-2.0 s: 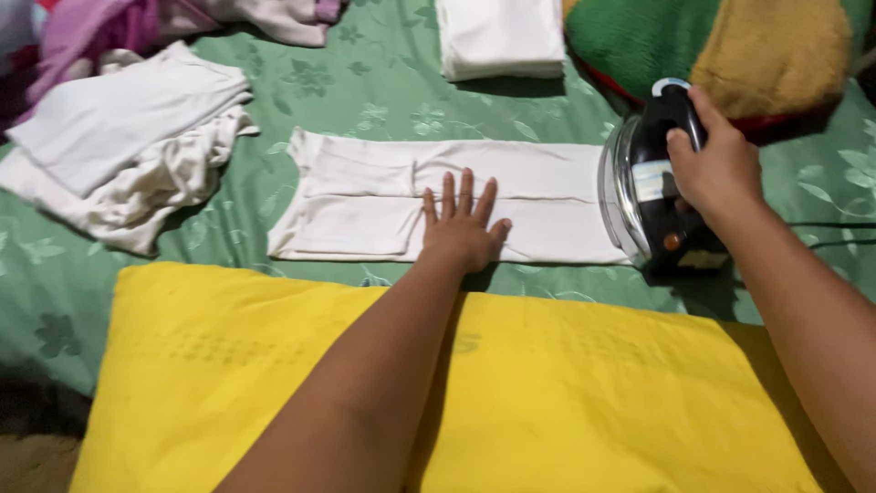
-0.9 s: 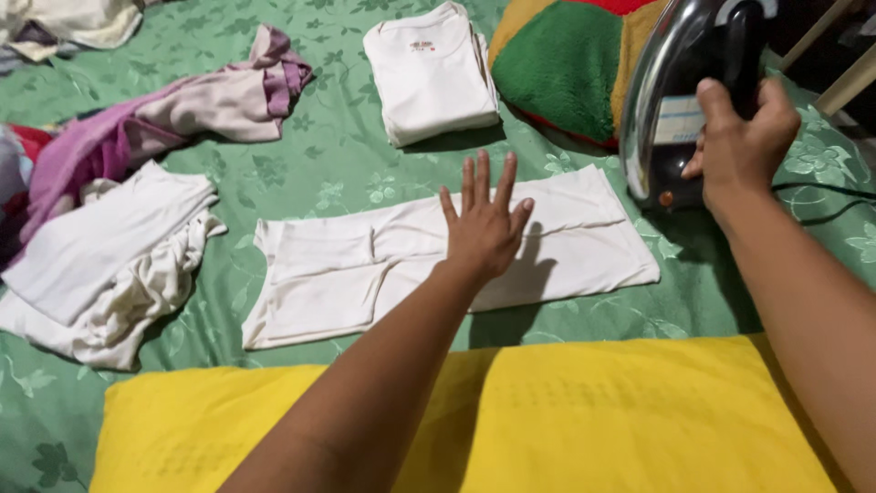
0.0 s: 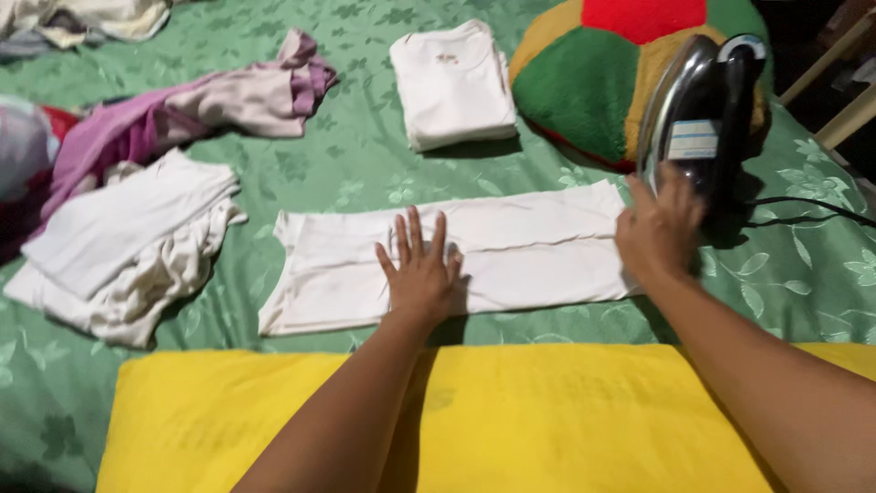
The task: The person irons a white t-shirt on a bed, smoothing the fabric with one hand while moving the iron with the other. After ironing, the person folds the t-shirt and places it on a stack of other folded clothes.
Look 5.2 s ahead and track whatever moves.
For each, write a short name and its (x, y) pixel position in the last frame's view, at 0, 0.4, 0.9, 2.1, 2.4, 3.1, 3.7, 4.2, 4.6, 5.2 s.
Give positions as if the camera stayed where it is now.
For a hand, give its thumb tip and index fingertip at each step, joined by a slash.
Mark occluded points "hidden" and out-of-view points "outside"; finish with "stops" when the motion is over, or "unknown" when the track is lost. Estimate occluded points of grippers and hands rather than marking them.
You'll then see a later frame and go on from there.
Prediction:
white t-shirt: (452, 260) (452, 260) (471, 252) (431, 247) (458, 240) (473, 233) (470, 235) (479, 240) (476, 239) (468, 241)
left hand: (459, 257)/(439, 216) (434, 270)/(411, 236) (448, 271)/(419, 231) (347, 271)/(329, 259) (376, 264)/(359, 251) (406, 255)/(402, 215) (407, 225)/(395, 203) (415, 204)/(400, 200) (405, 187)/(384, 182) (392, 229)/(377, 231)
right hand: (631, 211)/(635, 173) (592, 229)/(603, 213) (625, 213)/(646, 203) (475, 243)/(478, 222) (518, 235)/(540, 230) (529, 262)/(515, 225) (527, 245)/(522, 236) (531, 246)/(522, 218) (533, 245)/(525, 218) (543, 239)/(546, 215)

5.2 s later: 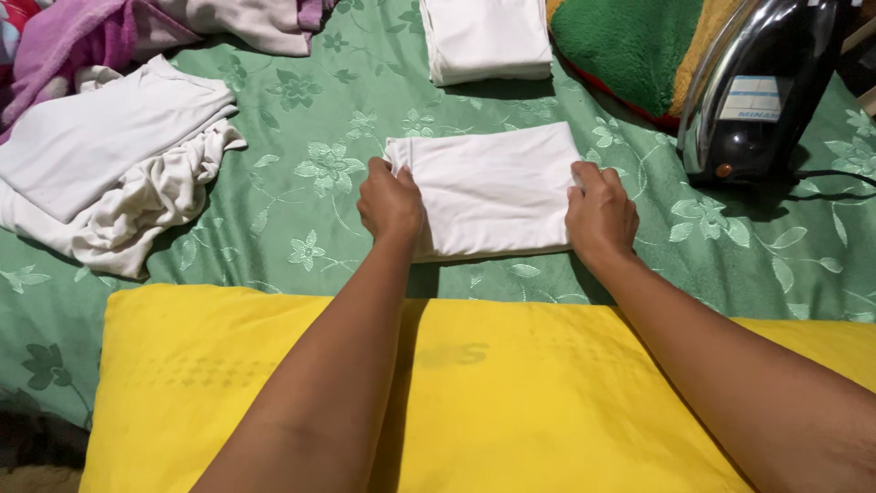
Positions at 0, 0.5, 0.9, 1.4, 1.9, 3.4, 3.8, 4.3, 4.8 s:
black and chrome clothes iron: (753, 90) (753, 90) (753, 90) (753, 90) (762, 90) (556, 165) (552, 175) (507, 203) (503, 178)
left hand: (406, 169)/(388, 170) (481, 195)/(462, 156) (493, 195)/(460, 157) (670, 158)/(662, 103) (669, 164)/(664, 109) (459, 219)/(442, 177) (455, 220)/(437, 178) (431, 217)/(415, 180) (417, 222)/(380, 197)
right hand: (569, 195)/(575, 170) (507, 199)/(511, 160) (542, 193)/(556, 155) (703, 160)/(752, 109) (752, 131)/(811, 101) (563, 116)/(576, 71) (558, 127)/(571, 75) (505, 155)/(508, 106) (499, 127)/(508, 81)

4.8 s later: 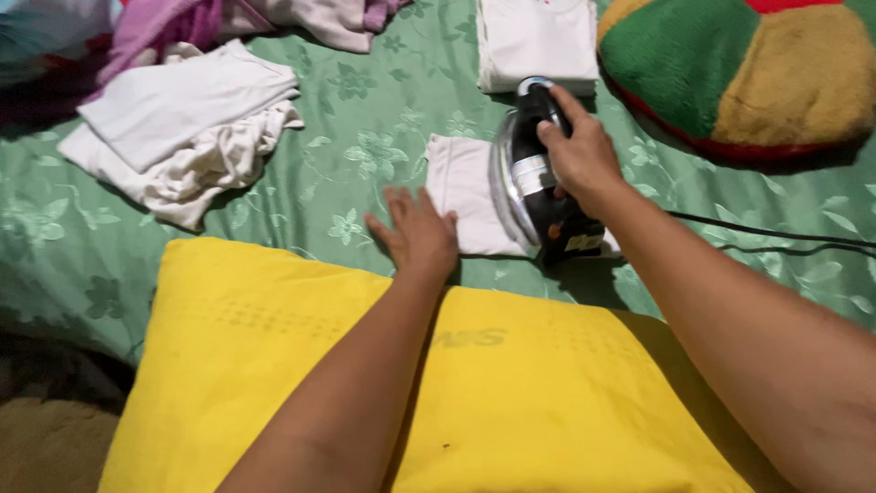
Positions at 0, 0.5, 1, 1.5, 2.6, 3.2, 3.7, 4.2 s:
black and chrome clothes iron: (542, 175) (481, 165) (464, 193) (452, 177) (515, 177) (563, 184) (586, 160) (595, 202)
left hand: (451, 214)/(418, 187) (413, 200)/(392, 201) (405, 210)/(395, 215) (392, 219)/(387, 218) (409, 231)/(419, 189) (445, 219)/(437, 180) (484, 218)/(458, 177) (423, 230)/(398, 222)
right hand: (542, 128)/(553, 87) (472, 117)/(484, 71) (453, 148)/(462, 100) (438, 133)/(450, 86) (516, 139)/(526, 86) (572, 150)/(587, 97) (595, 116)/(618, 73) (603, 155)/(618, 152)

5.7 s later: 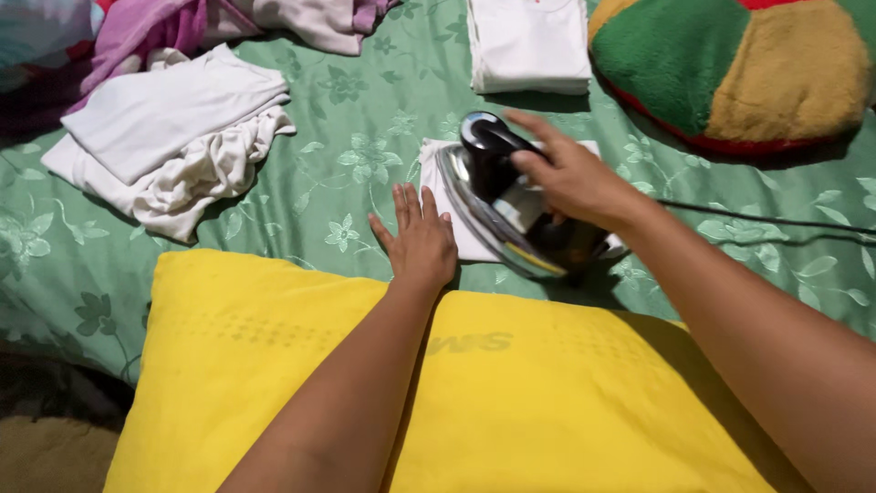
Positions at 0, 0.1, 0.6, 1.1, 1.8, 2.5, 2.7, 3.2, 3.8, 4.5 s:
black and chrome clothes iron: (520, 203) (499, 197) (507, 196) (507, 172) (557, 171) (609, 175) (603, 159) (610, 209) (569, 201) (494, 181)
left hand: (445, 216)/(423, 188) (445, 219)/(423, 190) (440, 223)/(419, 193) (447, 230)/(456, 193) (508, 225)/(484, 184) (508, 217)/(487, 178) (507, 219)/(488, 179) (479, 220)/(447, 185) (461, 220)/(430, 187) (431, 217)/(398, 195)
right hand: (518, 161)/(513, 125) (492, 156)/(476, 111) (503, 154)/(491, 113) (499, 124)/(492, 89) (558, 119)/(557, 80) (625, 124)/(633, 87) (619, 106)/(626, 70) (622, 148)/(614, 117) (566, 142)/(557, 106) (474, 125)/(467, 92)

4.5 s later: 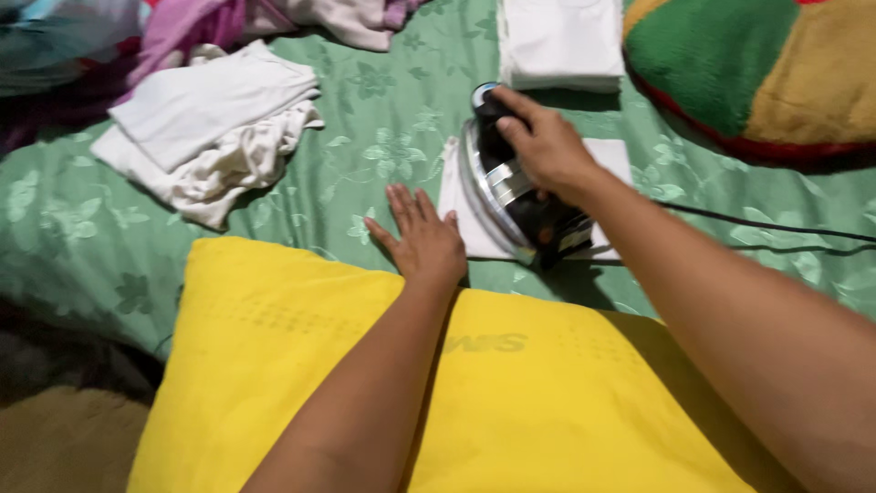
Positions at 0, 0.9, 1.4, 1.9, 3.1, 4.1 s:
black and chrome clothes iron: (517, 181) (461, 193) (500, 183) (562, 173) (643, 163) (786, 123)
left hand: (449, 215)/(416, 190) (394, 212)/(360, 181) (444, 222)/(422, 184) (472, 220)/(459, 181) (543, 218)/(525, 175) (597, 212)/(588, 159)
right hand: (500, 122)/(494, 87) (435, 140)/(446, 100) (487, 131)/(497, 87) (569, 120)/(579, 74) (664, 111)/(687, 129) (804, 139)/outside

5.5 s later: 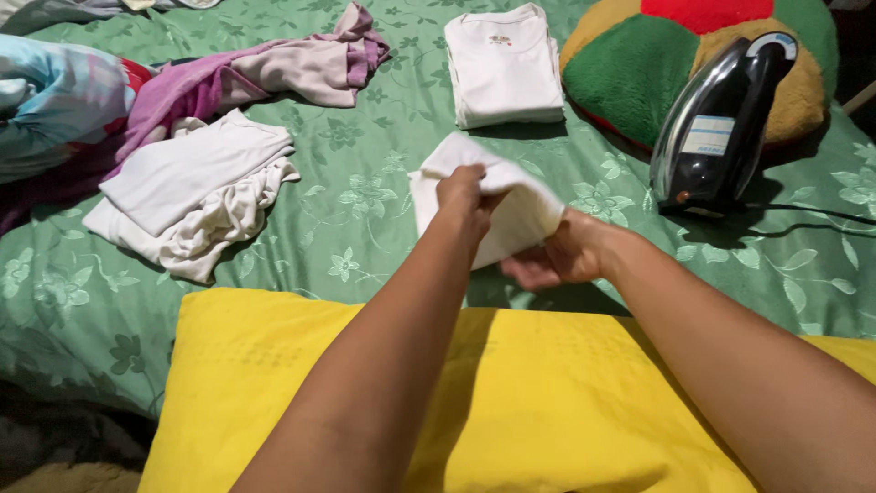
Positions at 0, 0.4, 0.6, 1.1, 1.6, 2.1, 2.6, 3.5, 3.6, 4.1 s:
white t-shirt: (486, 200) (518, 169) (530, 214) (539, 218) (533, 131) (522, 72) (516, 66) (478, 61) stops
left hand: (480, 164)/(482, 167) (476, 170)/(476, 167) (476, 219)/(465, 243) (501, 209)/(484, 175) (498, 143)/(486, 96) (482, 91)/(479, 42) (488, 91)/(470, 66) (345, 154)/(342, 143) (305, 165)/(303, 158) (252, 170)/(254, 167)
right hand: (530, 200)/(516, 236) (575, 162)/(568, 124) (583, 219)/(578, 205) (577, 191)/(574, 191) (574, 118)/(574, 93) (564, 64)/(566, 38) (537, 83)/(542, 60) (387, 147)/(396, 106) (356, 152)/(362, 110) (338, 177)/(341, 135)

